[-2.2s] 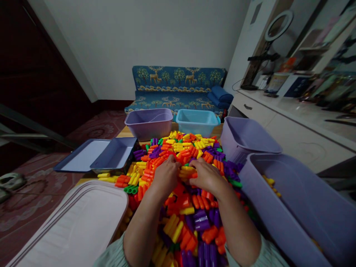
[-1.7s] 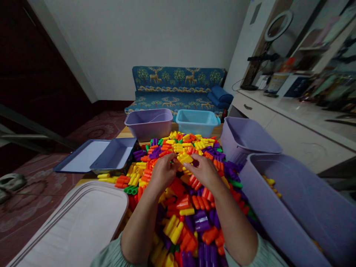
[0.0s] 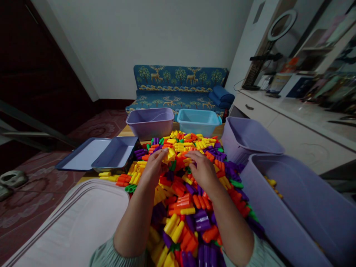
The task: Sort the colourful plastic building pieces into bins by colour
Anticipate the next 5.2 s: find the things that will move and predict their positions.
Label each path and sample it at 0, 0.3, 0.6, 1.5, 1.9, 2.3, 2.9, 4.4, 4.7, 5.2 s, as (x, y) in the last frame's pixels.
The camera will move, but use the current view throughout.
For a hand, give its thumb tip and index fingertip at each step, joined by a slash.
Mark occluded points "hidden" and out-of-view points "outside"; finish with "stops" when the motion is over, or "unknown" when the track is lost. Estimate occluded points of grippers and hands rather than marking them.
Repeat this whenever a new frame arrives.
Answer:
yellow building piece: (192, 161) (192, 160) (192, 158) (178, 160) (179, 157) (211, 150) (284, 159) hidden hidden hidden
yellow building piece: (170, 155) (173, 156) (174, 159) (175, 160) (174, 158) hidden hidden hidden hidden hidden
left hand: (170, 149)/(170, 153) (173, 149)/(172, 155) (178, 152)/(175, 154) (175, 150)/(178, 147) (172, 147)/(178, 150) (174, 148)/(176, 148) (175, 152)/(173, 146) (172, 178)/(178, 175) (175, 160)/(174, 151) (171, 166)/(171, 152)
right hand: (192, 164)/(183, 156) (191, 169)/(188, 160) (194, 161)/(191, 160) (174, 162)/(177, 161) (179, 156)/(182, 158) (215, 151)/(215, 149) (294, 166)/(289, 154) (189, 171)/(186, 165) (188, 167)/(186, 157) (183, 168)/(181, 152)

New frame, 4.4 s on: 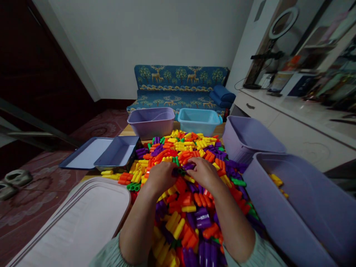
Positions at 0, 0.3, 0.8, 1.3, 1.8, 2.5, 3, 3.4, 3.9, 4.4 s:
orange building piece: hidden hidden hidden hidden (187, 154) (182, 155) (191, 149) (185, 153) (182, 154) (179, 149)
orange building piece: hidden hidden hidden (174, 158) (174, 155) (174, 160) (173, 157) (173, 150) (176, 152) (175, 154)
left hand: (173, 176)/(179, 173) (176, 158)/(175, 150) (172, 165)/(172, 151) (176, 161)/(181, 151) (176, 154)/(174, 142) (179, 151)/(181, 148) (173, 149)/(174, 148) (179, 158)/(175, 143) (185, 153)/(179, 142) (185, 154)/(180, 141)
right hand: (189, 170)/(187, 164) (188, 166)/(186, 156) (184, 166)/(182, 151) (187, 170)/(179, 159) (187, 156)/(191, 151) (182, 161)/(178, 150) (192, 151)/(197, 145) (189, 155)/(188, 148) (182, 159)/(182, 153) (179, 163)/(179, 155)

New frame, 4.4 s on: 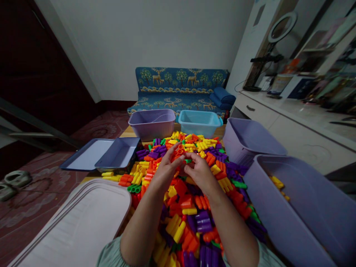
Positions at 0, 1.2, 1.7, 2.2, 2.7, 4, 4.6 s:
orange building piece: (180, 151) (187, 154) (185, 153) (187, 153) (189, 155) hidden hidden
purple building piece: hidden hidden hidden hidden hidden (182, 158) (190, 159)
left hand: (186, 156)/(181, 143) (188, 155)/(186, 150) (182, 151)/(182, 148) (188, 156)/(185, 150) (185, 157)/(183, 151) (182, 160)/(182, 147) (166, 158)/(169, 147)
right hand: (180, 165)/(180, 157) (185, 155)/(187, 152) (184, 156)/(187, 154) (186, 156)/(187, 150) (188, 157)/(191, 153) (180, 164)/(181, 150) (189, 163)/(187, 157)

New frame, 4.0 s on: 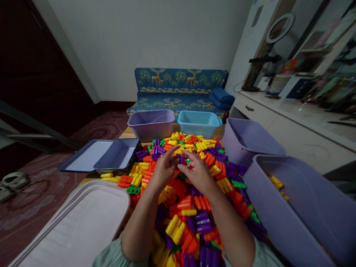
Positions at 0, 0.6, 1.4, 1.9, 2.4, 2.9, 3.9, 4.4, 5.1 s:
purple building piece: (181, 159) (189, 160) (186, 161) (185, 162) (182, 158) (184, 159) (164, 118) (164, 119) (165, 126)
left hand: (181, 160)/(181, 147) (166, 158)/(168, 148) (164, 156)/(168, 155) (170, 162)/(174, 156) (178, 156)/(177, 153) (182, 157)/(182, 154) (156, 125)/(158, 120) (154, 128)/(156, 126) (153, 135)/(155, 136)
right hand: (179, 165)/(180, 151) (188, 164)/(187, 157) (185, 163)/(184, 160) (184, 164)/(183, 160) (185, 158)/(187, 158) (182, 161)/(183, 152) (160, 119)/(163, 120) (160, 118)/(163, 120) unknown

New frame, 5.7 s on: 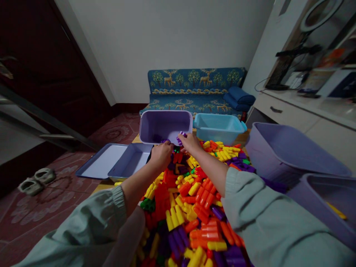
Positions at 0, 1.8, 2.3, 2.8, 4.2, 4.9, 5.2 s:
orange building piece: hidden hidden hidden hidden (196, 171) (203, 176) (208, 172)
right hand: (178, 133)/(179, 139) (231, 160)/(227, 157) (229, 160)/(226, 157) (230, 160)/(227, 157) (222, 181)/(217, 175) (203, 180)/(200, 173) (207, 173)/(208, 157)

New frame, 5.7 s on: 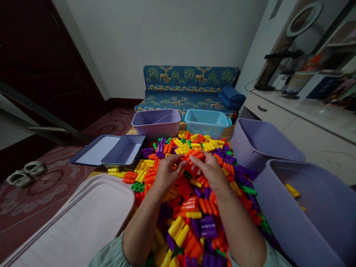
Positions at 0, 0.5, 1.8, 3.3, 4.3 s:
orange building piece: (195, 156) (211, 151) hidden hidden hidden
left hand: (186, 161)/(186, 157) (194, 165)/(191, 151) (192, 165)/(190, 154) (179, 172)/(180, 174) (177, 162)/(181, 155)
right hand: (190, 156)/(191, 157) (207, 150)/(208, 150) (248, 134)/(247, 133) (193, 180)/(187, 171) (189, 165)/(187, 163)

